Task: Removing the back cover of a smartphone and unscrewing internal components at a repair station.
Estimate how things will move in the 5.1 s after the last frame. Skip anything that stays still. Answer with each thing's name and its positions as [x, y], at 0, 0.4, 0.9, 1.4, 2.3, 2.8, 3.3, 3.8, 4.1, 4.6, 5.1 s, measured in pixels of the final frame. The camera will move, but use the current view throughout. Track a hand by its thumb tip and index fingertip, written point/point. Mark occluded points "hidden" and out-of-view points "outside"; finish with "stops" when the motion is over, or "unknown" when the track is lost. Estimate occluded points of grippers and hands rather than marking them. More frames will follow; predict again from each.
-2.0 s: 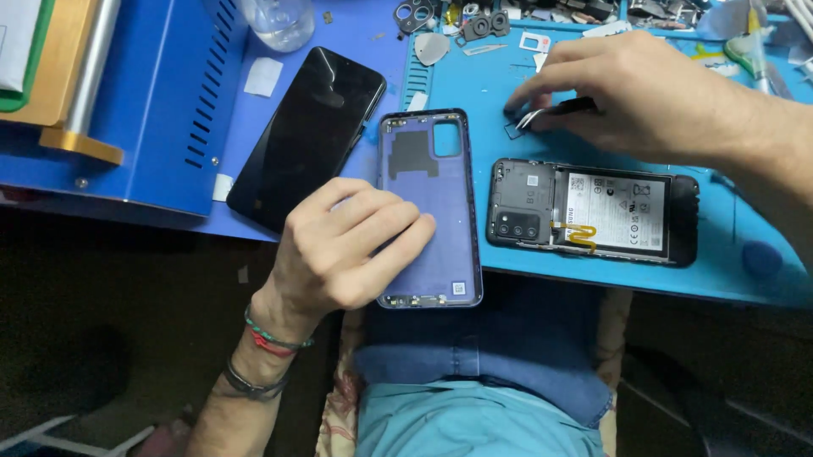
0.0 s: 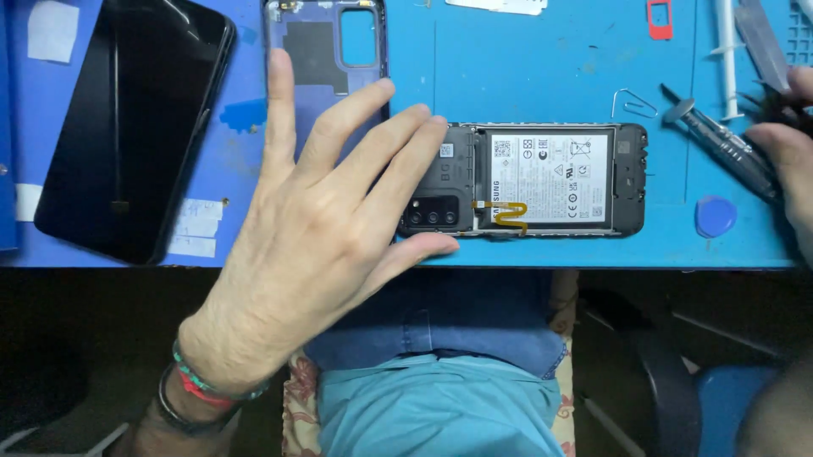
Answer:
slim silver precision screwdriver: [724, 146] [724, 146] [724, 152] [679, 178] [600, 221] [556, 224] [529, 218] [529, 221] [528, 212] [532, 224] [622, 231]
black tweezers: hidden outside [738, 101] [738, 101] hidden hidden hidden hidden hidden hidden hidden
left hand: [448, 245]/[439, 119] [476, 230]/[437, 185] [487, 230]/[457, 142] [482, 254]/[424, 156] [459, 250]/[421, 165] [469, 263]/[419, 162] [533, 229]/[534, 199] [538, 241]/[531, 203] [515, 240]/[508, 138] [472, 191]/[469, 209] [467, 175]/[462, 225]

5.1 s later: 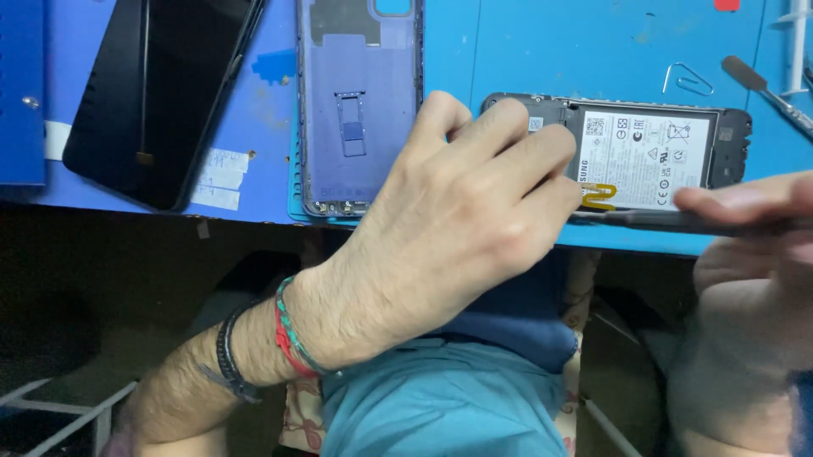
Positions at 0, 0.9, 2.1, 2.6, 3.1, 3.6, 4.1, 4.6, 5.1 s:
slim silver precision screwdriver: [699, 223] [685, 200] [680, 192] [686, 193] [692, 193] [690, 192] [703, 187] [651, 180] [619, 191]
left hand: [537, 152]/[527, 206] [484, 133]/[498, 160] [528, 172]/[512, 178] [531, 172]/[513, 176] [557, 192]/[531, 183] [339, 62]/[330, 84] [496, 196]/[451, 95] [523, 232]/[485, 148] [548, 222]/[558, 170]
right hand: outside/[764, 187] [773, 184]/[747, 165] [778, 178]/[739, 172] [785, 180]/[730, 168] [797, 178]/[742, 166] [791, 210]/[766, 152] outside/[764, 150] [708, 169]/[687, 151] [678, 233]/[667, 167]

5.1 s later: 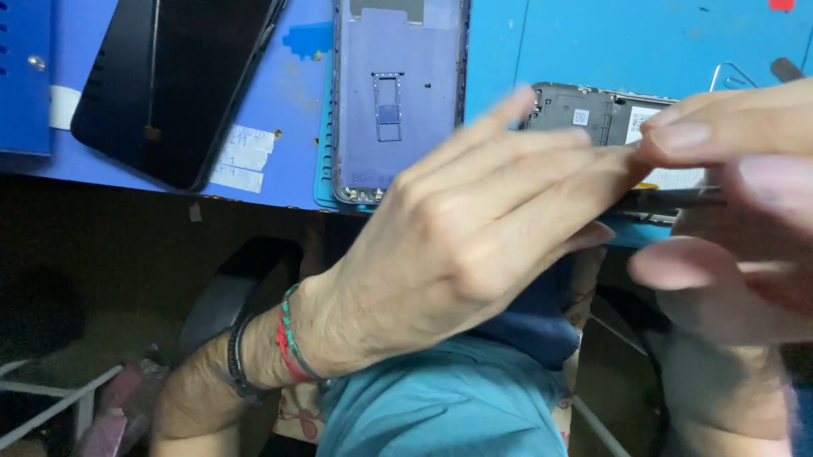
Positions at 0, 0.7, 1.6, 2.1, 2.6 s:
slim silver precision screwdriver: [686, 198] [652, 192] [685, 205] [684, 186] [685, 198]
left hand: [609, 227]/[624, 173] [621, 232]/[647, 185] [561, 173]/[519, 190] [550, 156]/[508, 198] [539, 151]/[504, 204]
right hand: [751, 244]/[745, 175] [758, 236]/[764, 180] [733, 201]/[744, 159] [774, 186]/[744, 137] [765, 207]/[732, 187]

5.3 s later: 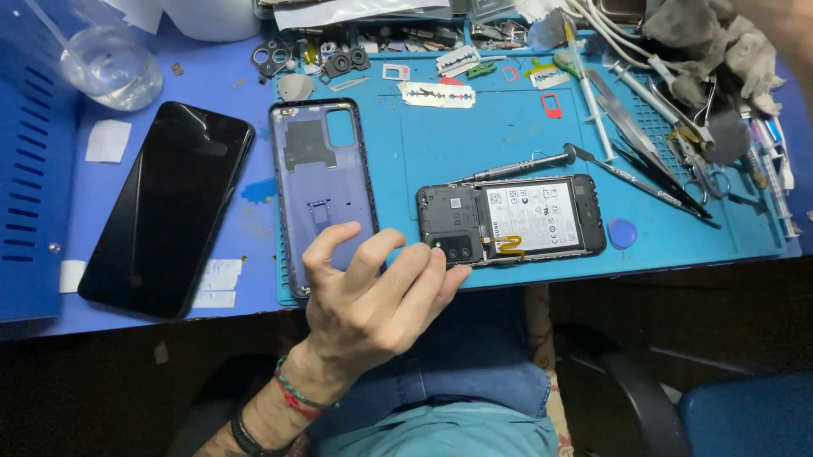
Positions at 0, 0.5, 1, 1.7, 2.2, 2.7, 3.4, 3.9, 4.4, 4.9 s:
slim silver precision screwdriver: [521, 166] [521, 166] [521, 166] [521, 166] [521, 166] [521, 166] [521, 166] [504, 162] [477, 154] [373, 140]
brown-handled screwdriver with gold collar: hidden hidden [567, 199] [544, 224] [578, 152] [596, 113] [485, 132] stops
left hand: [466, 261]/[434, 263] [460, 257]/[431, 264] [443, 260]/[404, 276] [427, 256]/[402, 263] [327, 184]/[307, 204] [287, 172]/[288, 155] [427, 291]/[414, 289] [417, 250]/[426, 262] stops

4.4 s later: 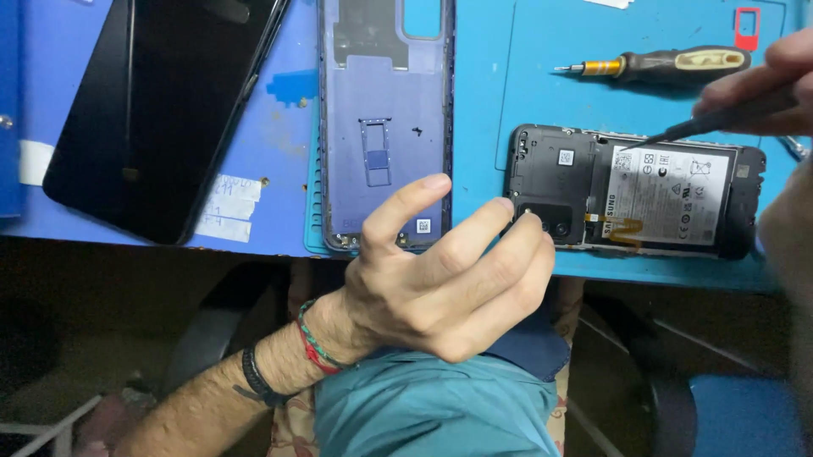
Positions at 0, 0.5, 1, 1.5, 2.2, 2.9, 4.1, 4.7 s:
slim silver precision screwdriver: [724, 118] [700, 83] [726, 76] [741, 89] [737, 82] [752, 74] [668, 70] [627, 106]
left hand: [532, 242]/[536, 255] [532, 241]/[540, 253] [534, 240]/[540, 252] [537, 248]/[542, 253] [533, 245]/[539, 253] [564, 197]/[583, 178] [561, 202]/[579, 176] [555, 199]/[574, 176]
right hand: [771, 92]/[721, 67] [763, 85]/[728, 67] [655, 115]/[706, 57] [795, 108]/[736, 108] [789, 73]/[746, 23] [790, 88]/[767, 10] [732, 47]/[720, 40] [728, 66]/[722, 4]

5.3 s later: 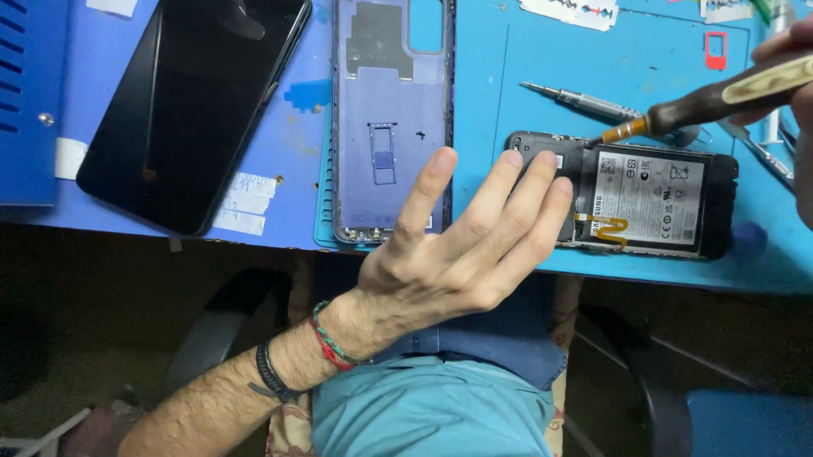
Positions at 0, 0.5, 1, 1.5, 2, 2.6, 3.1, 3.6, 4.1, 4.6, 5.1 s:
slim silver precision screwdriver: [607, 110] [607, 110] [607, 110] [607, 110] [607, 110] [633, 103] [672, 92] [643, 79] [636, 89] [642, 103] [658, 68]
brown-handled screwdriver with gold collar: hidden hidden [707, 98] [683, 67] [676, 85] [628, 74] stops
left hand: [546, 204]/[563, 182] [544, 202]/[561, 180] [586, 305]/[531, 212] [450, 132]/[415, 175] [549, 227]/[511, 180] [558, 222]/[556, 217] [559, 218]/[559, 217] [557, 225]/[559, 215] [557, 227]/[561, 213] stops

